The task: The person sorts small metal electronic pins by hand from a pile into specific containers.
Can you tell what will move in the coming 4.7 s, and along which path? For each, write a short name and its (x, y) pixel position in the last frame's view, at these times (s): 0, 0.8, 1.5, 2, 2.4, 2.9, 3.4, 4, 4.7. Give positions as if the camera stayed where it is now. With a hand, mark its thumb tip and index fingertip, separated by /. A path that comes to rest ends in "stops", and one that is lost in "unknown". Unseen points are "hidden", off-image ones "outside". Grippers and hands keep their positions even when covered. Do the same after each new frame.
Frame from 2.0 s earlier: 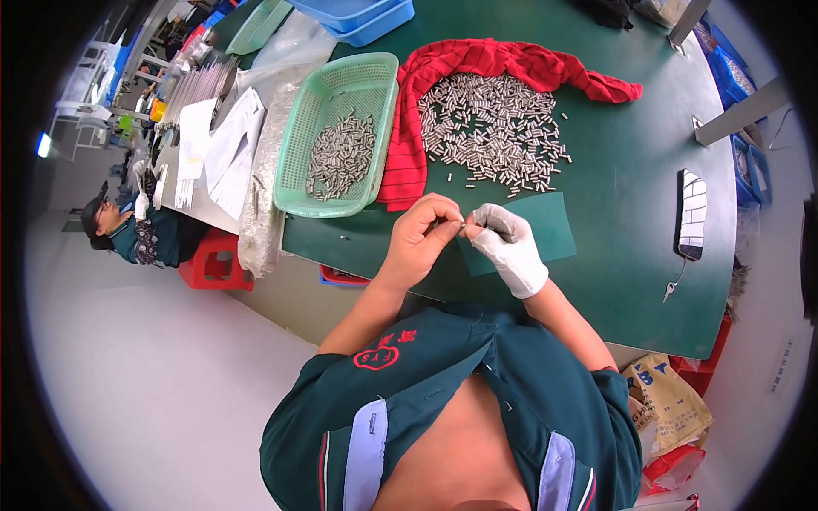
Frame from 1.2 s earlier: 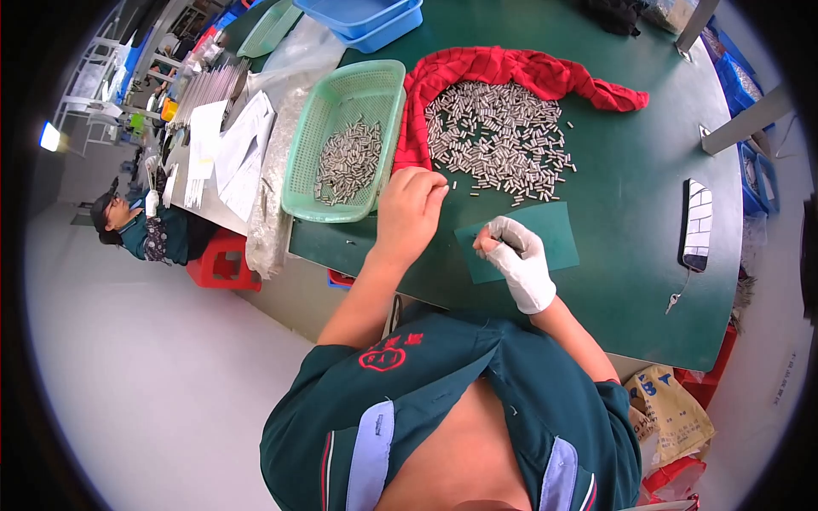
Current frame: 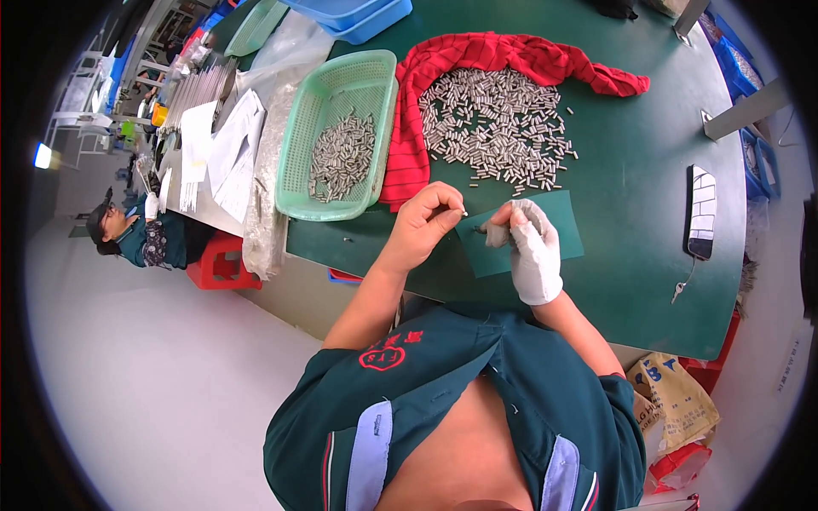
thin dark metal hand tool: (487, 230) (500, 222) (499, 221) (495, 223) (496, 222) (503, 236) (502, 235) (487, 234) (494, 234)
small silver metal pin: (464, 213) (472, 230) (472, 231) (472, 232) (473, 231) (466, 229) (467, 230) hidden hidden
left hand: (459, 215)/(457, 213) (465, 232)/(463, 230) unknown
right hand: (510, 211)/(495, 220) (547, 183)/(529, 215) (539, 184)/(525, 214) (524, 186)/(519, 218) (533, 184)/(523, 220) (474, 235)/(477, 231) (478, 235)/(478, 235) (503, 235)/(495, 245) (508, 238)/(493, 260)

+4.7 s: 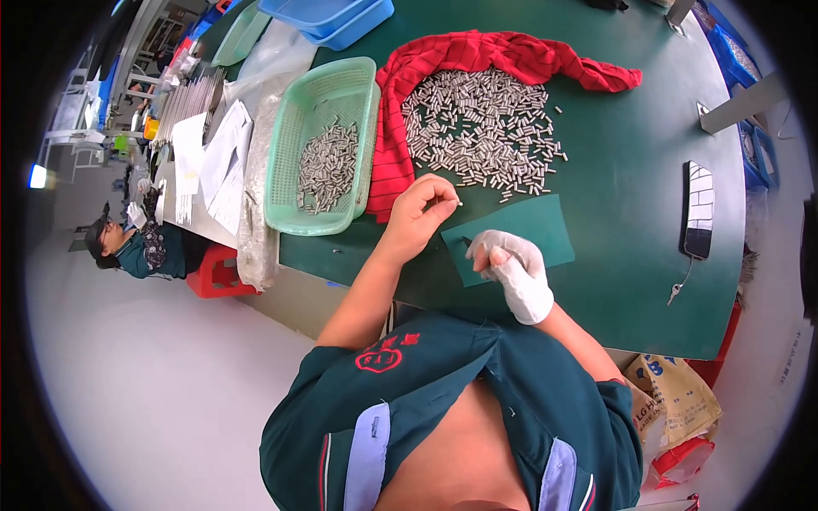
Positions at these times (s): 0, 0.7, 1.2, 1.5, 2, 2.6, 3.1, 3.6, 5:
thin dark metal hand tool: (479, 245) (483, 240) (491, 239) (493, 241) (492, 232) (491, 233) (491, 233) (488, 235) (493, 246)
small silver metal pin: (459, 203) (447, 228) (462, 235) (465, 235) (466, 238) (468, 241) (469, 242) (471, 242) hidden
left hand: (454, 206)/(451, 203) (445, 227)/(442, 223) (460, 239)/(458, 231) (460, 236)/(458, 231) unknown
right hand: (492, 250)/(480, 270) (526, 211)/(506, 239) (541, 206)/(515, 225) (524, 209)/(505, 233) (544, 195)/(519, 228) (536, 195)/(516, 226) (535, 194)/(514, 225) (519, 210)/(506, 243) (472, 249)/(472, 249)

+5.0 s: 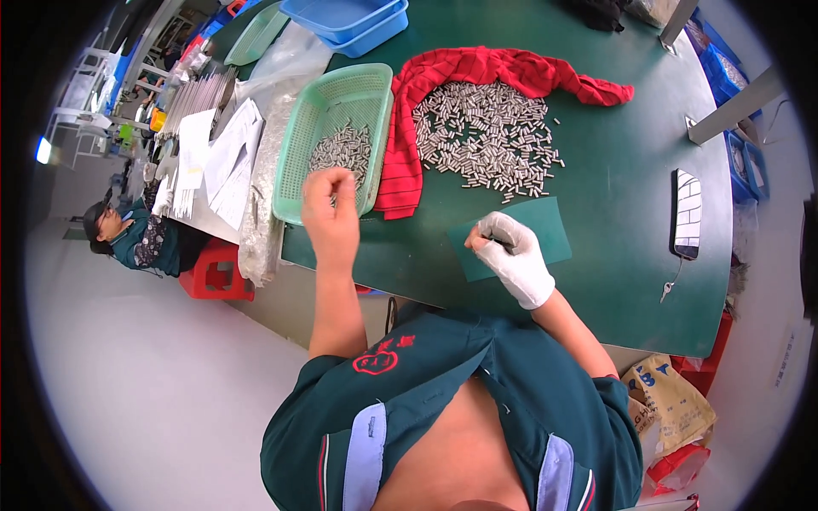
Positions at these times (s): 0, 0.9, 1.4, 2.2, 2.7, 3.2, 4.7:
thin dark metal hand tool: (496, 241) (508, 258) (505, 251) (509, 231) (500, 227) (497, 226) (493, 229)
small silver metal pin: hidden (466, 196) (461, 215) (475, 239) stops
left hand: (350, 180)/(347, 178) (461, 198)/(458, 195) (456, 216)/(455, 213) (471, 241)/(474, 233) (466, 240)/(466, 234) stops
right hand: (476, 244)/(476, 244) (481, 256)/(478, 258) (483, 248)/(478, 250) (554, 202)/(512, 207) (552, 187)/(524, 221) (547, 187)/(522, 221) (537, 195)/(519, 230)

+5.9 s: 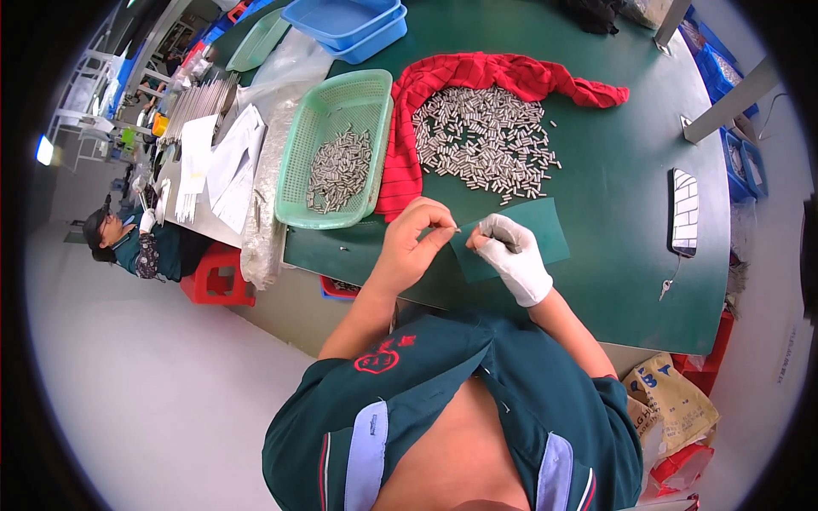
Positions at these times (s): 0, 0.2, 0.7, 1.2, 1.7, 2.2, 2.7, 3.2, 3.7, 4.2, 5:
small silver metal pin: hidden hidden hidden (447, 195) (471, 238) (470, 241) (470, 240) (471, 242) (471, 241) (472, 245) (454, 230)
left hand: (445, 226)/(442, 222) (350, 176)/(347, 172) (426, 179)/(426, 170) (444, 199)/(440, 196) (464, 241)/(464, 234) (463, 243)/(463, 237) (462, 243)/(462, 238) (461, 244)/(462, 238) (462, 244)/(462, 238) (465, 246)/(464, 242) (451, 232)/(447, 230)
right hand: (477, 240)/(473, 240) (483, 238)/(481, 241) (485, 239)/(482, 241) (496, 223)/(488, 231) (549, 195)/(508, 202) (552, 188)/(513, 222) (545, 187)/(512, 222) (542, 185)/(511, 224) (541, 185)/(511, 223) (527, 193)/(514, 231) (476, 232)/(474, 236)

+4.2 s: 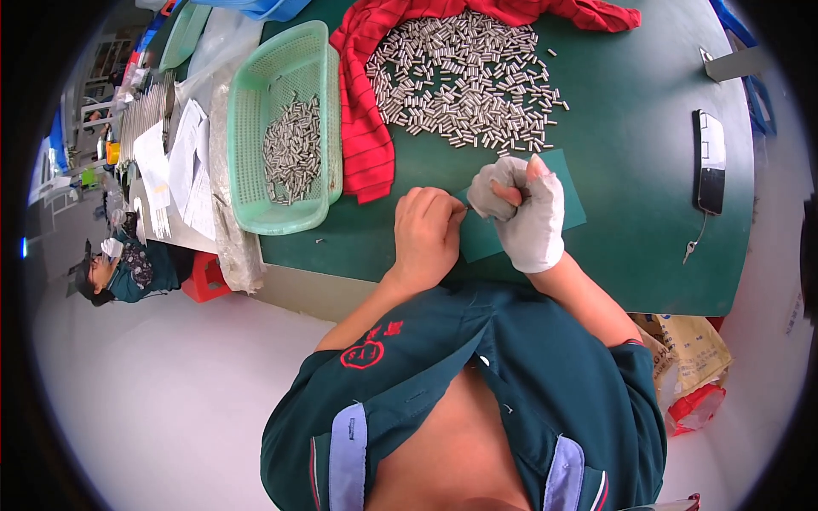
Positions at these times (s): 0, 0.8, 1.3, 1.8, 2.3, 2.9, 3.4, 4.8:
thin dark metal hand tool: (486, 204) (485, 211) (490, 218) (492, 217) (488, 213) (486, 211) (486, 213) (502, 212)
small silver metal pin: (465, 211) (440, 207) (452, 219) (458, 214) (445, 209) hidden hidden hidden
left hand: (457, 212)/(455, 210) (436, 210)/(432, 208) (447, 218)/(444, 217) (456, 221)/(452, 218) (427, 209)/(425, 205) (441, 145)/(439, 138) (438, 139)/(439, 138) (466, 205)/(464, 195)
right hand: (530, 154)/(515, 201) (467, 211)/(466, 211) (458, 222)/(457, 220) (459, 221)/(459, 219) (473, 204)/(469, 205) (516, 189)/(499, 198) (510, 194)/(496, 202) (572, 171)/(517, 180)

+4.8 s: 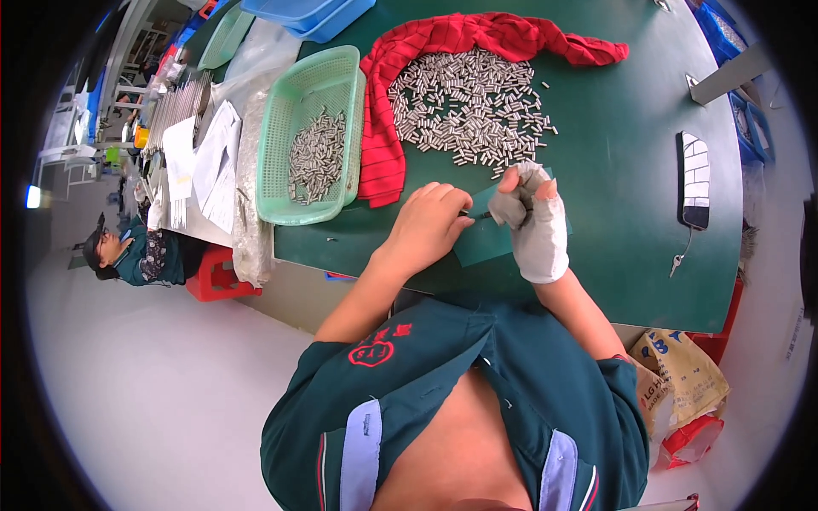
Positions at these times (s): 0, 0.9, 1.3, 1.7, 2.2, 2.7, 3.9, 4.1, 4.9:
left hand: (465, 218)/(464, 208) (458, 218)/(457, 212) (457, 218)/(456, 212) (458, 220)/(457, 215) (456, 220)/(456, 216) (456, 214)/(454, 208) (349, 166)/(347, 164) (335, 156)/(329, 151) (448, 171)/(447, 166)
right hand: (551, 177)/(506, 188) (536, 161)/(511, 195) (536, 155)/(510, 196) (534, 155)/(508, 196) (526, 161)/(509, 205) (529, 166)/(509, 202) (470, 219)/(470, 221) (478, 214)/(478, 217) (474, 234)/(477, 239)

